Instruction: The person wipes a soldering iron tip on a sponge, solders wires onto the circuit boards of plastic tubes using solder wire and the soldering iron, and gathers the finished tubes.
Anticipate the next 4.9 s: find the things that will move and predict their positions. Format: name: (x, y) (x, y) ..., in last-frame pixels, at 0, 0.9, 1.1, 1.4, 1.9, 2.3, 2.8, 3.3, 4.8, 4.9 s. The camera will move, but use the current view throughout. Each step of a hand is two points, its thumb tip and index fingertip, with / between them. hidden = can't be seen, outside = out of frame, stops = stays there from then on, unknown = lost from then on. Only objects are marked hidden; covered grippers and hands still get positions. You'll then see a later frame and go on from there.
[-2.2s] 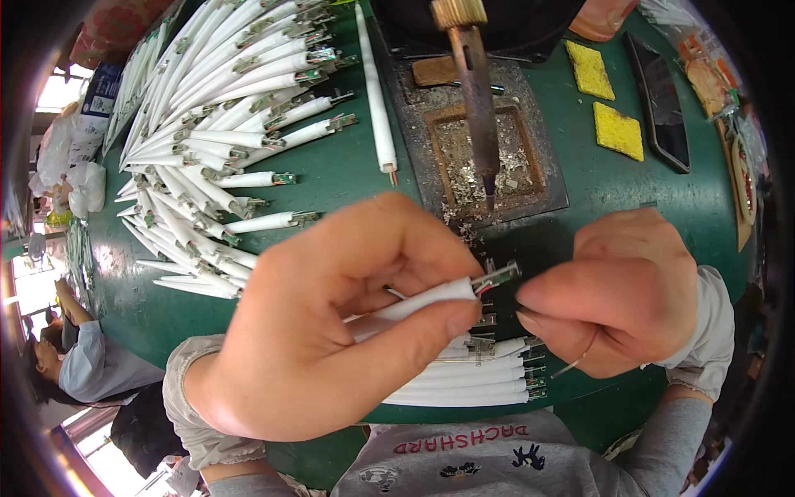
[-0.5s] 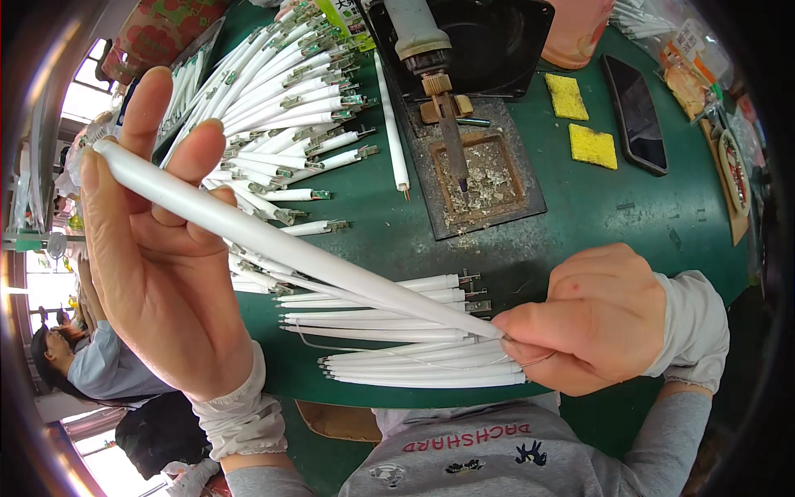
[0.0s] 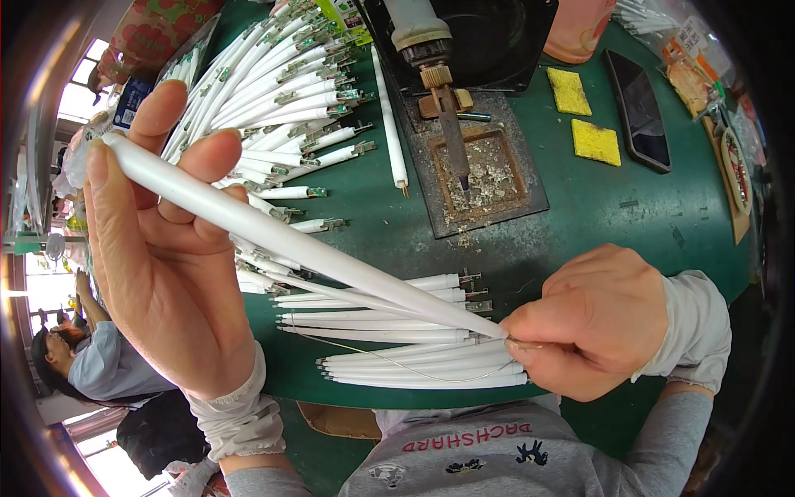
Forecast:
white plastic tube with circuit board: (292, 244) (296, 243) (257, 256) (404, 304) (418, 294) (403, 261) (397, 249) (398, 241) (407, 260) (416, 243)
thin solder wire: (429, 376) (443, 414) (433, 403) (546, 376) (542, 280) (512, 298) (496, 288) (491, 285) (496, 285) (497, 284)
left hand: (91, 183)/(130, 103) (99, 179)/(143, 106) (194, 195)/(241, 171) (454, 309)/(452, 277) (468, 295)/(465, 266) (461, 248)/(447, 236) (459, 224)/(442, 221) (462, 219)/(447, 215) (462, 260)/(457, 238) (460, 240)/(452, 224)
right hand: (522, 335)/(517, 326) (505, 348)/(500, 329) (501, 372)/(496, 350) (544, 321)/(530, 308) (530, 281)/(521, 241) (527, 250)/(534, 230) (520, 235)/(528, 214) (517, 238)/(525, 212) (517, 272)/(516, 234) (522, 256)/(520, 221)

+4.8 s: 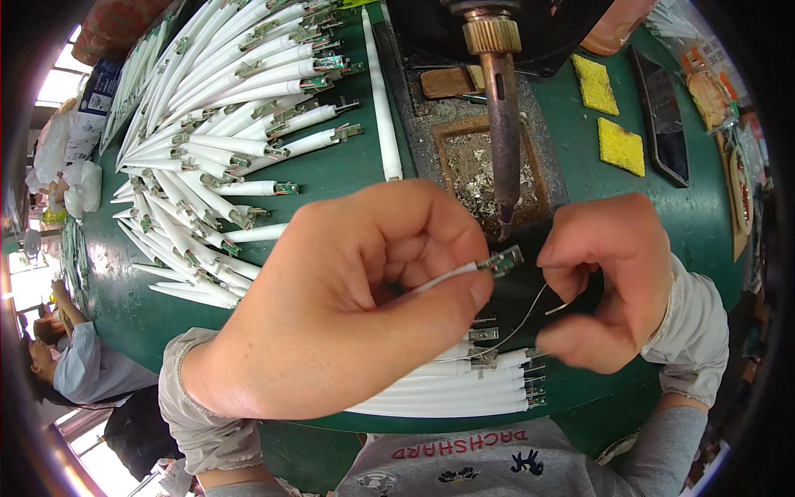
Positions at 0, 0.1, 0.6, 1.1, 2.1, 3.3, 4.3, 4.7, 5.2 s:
white plastic tube with circuit board: (404, 296) (416, 274) (405, 264) (454, 228) hidden hidden hidden hidden hidden
white plastic tube with circuit board: hidden hidden hidden hidden hidden (513, 327) (393, 302) (397, 310) (389, 282)
thin solder wire: (515, 329) (516, 328) (507, 322) (498, 316) (564, 417) (549, 368) (515, 332) (512, 332) (510, 323)
left hand: (477, 299)/(470, 266) (476, 274)/(464, 248) (470, 240)/(453, 220) (466, 241)/(454, 225) (425, 295)/(440, 271) (446, 314)/(460, 318) (455, 304)/(451, 282) (459, 311)/(455, 285) (454, 274)/(442, 257)
right hand: (540, 311)/(547, 268) (549, 294)/(552, 250) (539, 252)/(545, 221) (542, 245)/(554, 217) (583, 360)/(581, 342) (541, 343)/(539, 312) (532, 283)/(543, 267) (519, 289)/(532, 274) (542, 270)/(548, 226)

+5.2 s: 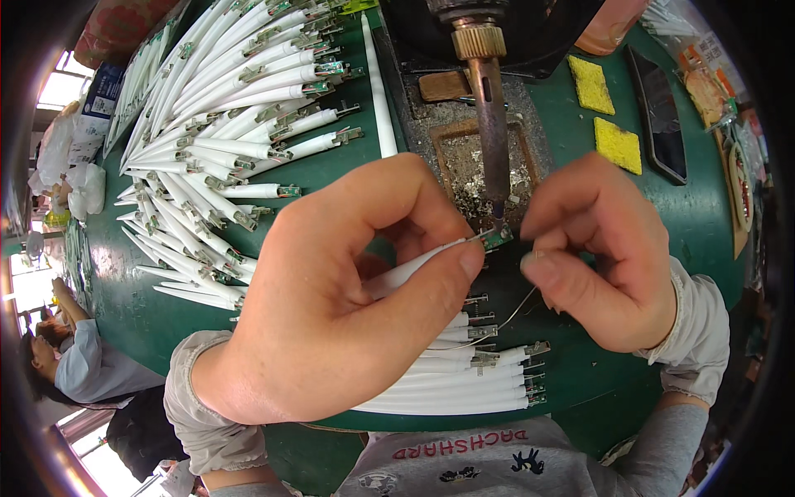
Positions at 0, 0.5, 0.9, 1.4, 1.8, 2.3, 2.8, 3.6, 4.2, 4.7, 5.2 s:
white plastic tube with circuit board: (388, 281) (384, 276) (379, 280) (387, 285) (392, 282) (386, 271) (379, 288) (396, 328) hidden hidden hidden
thin solder wire: (507, 321) (501, 314) (501, 317) (500, 317) (498, 314) (495, 315) (506, 325) (509, 344) (642, 422) (585, 414) (578, 417)
bunch of white plastic tubes: (441, 378) (441, 378) (441, 378) (441, 378) (441, 378) (441, 378) (441, 378) (441, 378) (441, 378) (441, 402) (422, 391)
left hand: (451, 272)/(438, 256) (460, 264)/(442, 247) (455, 271)/(436, 254) (457, 275)/(445, 263) (456, 277)/(448, 257) (473, 248)/(446, 226) (445, 274)/(430, 252) (444, 342)/(453, 311) (456, 371)/(461, 323) (425, 413)/(471, 328) (409, 374)/(446, 330)
right hand: (537, 268)/(543, 225) (537, 252)/(556, 235) (533, 268)/(552, 237) (522, 265)/(523, 220) (524, 259)/(529, 201) (533, 247)/(541, 210) (533, 258)/(548, 221) (511, 327)/(511, 301) (674, 368)/(659, 338) (600, 349)/(592, 327) (605, 344)/(597, 320)

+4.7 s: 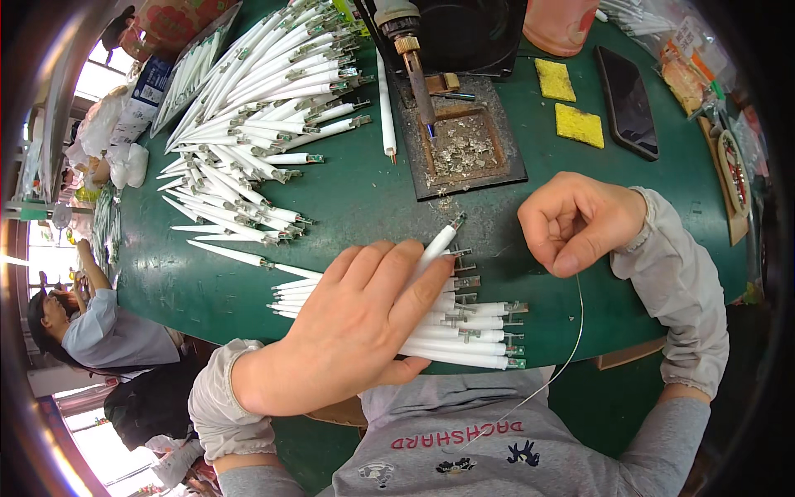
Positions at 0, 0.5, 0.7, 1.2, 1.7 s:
thin solder wire: (565, 365) (558, 369) (560, 365) (566, 338) (503, 333)
bunch of white plastic tubes: (416, 317) (400, 306) (384, 287) (329, 312) (273, 349)
left hand: (409, 355)/(446, 260) (397, 312)/(426, 260) (369, 312)/(393, 256) (342, 374)/(362, 295) (303, 408)/(325, 340)
right hand: (563, 280)/(556, 265) (567, 274)/(561, 260) (563, 272)/(556, 259) (565, 270)/(557, 257) (576, 251)/(563, 260)

